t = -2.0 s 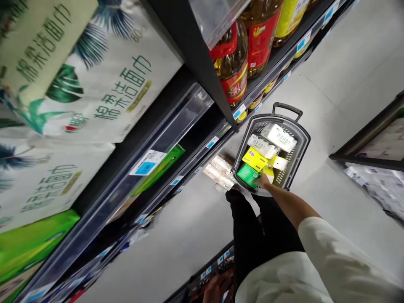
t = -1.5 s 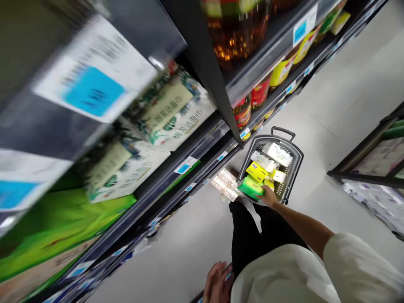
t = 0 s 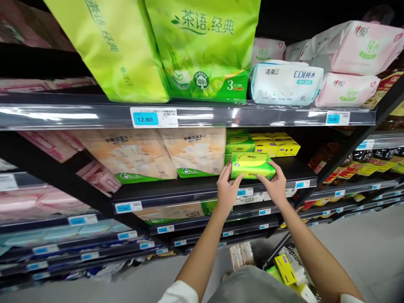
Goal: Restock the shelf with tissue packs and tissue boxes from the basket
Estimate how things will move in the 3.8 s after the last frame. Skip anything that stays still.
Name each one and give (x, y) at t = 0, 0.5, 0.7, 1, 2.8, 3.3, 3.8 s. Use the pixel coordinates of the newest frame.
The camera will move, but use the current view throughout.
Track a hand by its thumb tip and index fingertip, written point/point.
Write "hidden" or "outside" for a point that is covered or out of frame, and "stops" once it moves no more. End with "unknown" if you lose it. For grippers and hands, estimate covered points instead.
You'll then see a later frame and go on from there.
green tissue pack: (252, 165) (241, 155) (242, 155) (242, 156) hidden hidden (243, 157)
yellow smiley tissue pack: (285, 269) (285, 269) (285, 269) (285, 269) (284, 263) (293, 264) (308, 247)
right hand: (258, 174)/(266, 163) (249, 163)/(254, 154) (248, 162)/(253, 154) (248, 163)/(253, 154) (282, 281)/(287, 268) (293, 272)/(296, 271) (319, 268)/(311, 243)

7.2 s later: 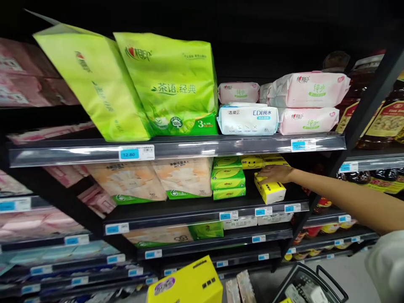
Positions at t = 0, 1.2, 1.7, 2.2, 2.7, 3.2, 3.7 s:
yellow smiley tissue pack: hidden hidden hidden (207, 277) (232, 249) (266, 182) (259, 179)
yellow smiley tissue pack: (270, 189) hidden (253, 171) (252, 169) (250, 170) (250, 170) hidden

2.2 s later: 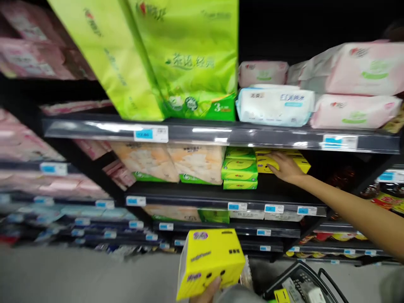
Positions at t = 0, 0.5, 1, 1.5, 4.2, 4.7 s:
yellow smiley tissue pack: (211, 261) (237, 243) (279, 179) (271, 174) hidden hidden
left hand: (218, 263)/(218, 245) (250, 272)/(249, 236) (218, 258)/(216, 239) (196, 252)/(198, 240) unknown
right hand: (269, 164)/(265, 156) (254, 274)/(236, 214) (287, 186)/(280, 166) (276, 180)/(267, 163) outside outside

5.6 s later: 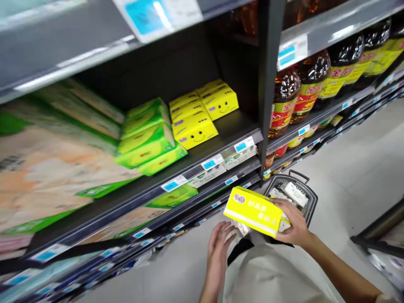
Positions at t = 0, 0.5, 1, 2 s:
yellow smiley tissue pack: (254, 211) (195, 229) (186, 223) (226, 225)
left hand: (222, 230)/(224, 223) (177, 244)/(195, 213) (185, 224)/(203, 229) (190, 260)/(197, 207)
right hand: (267, 227)/(273, 205) (202, 262)/(201, 256) (190, 256)/(203, 218) (241, 243)/(265, 205)

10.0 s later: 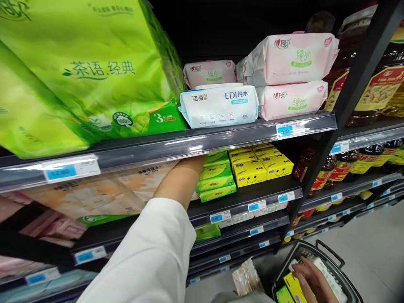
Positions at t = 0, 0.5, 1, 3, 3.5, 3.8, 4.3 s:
green tissue pack: hidden hidden (224, 158) hidden hidden hidden (246, 167)
yellow tissue pack: (294, 287) (294, 287) (294, 287) (291, 292) (298, 287) (318, 285) (355, 270)

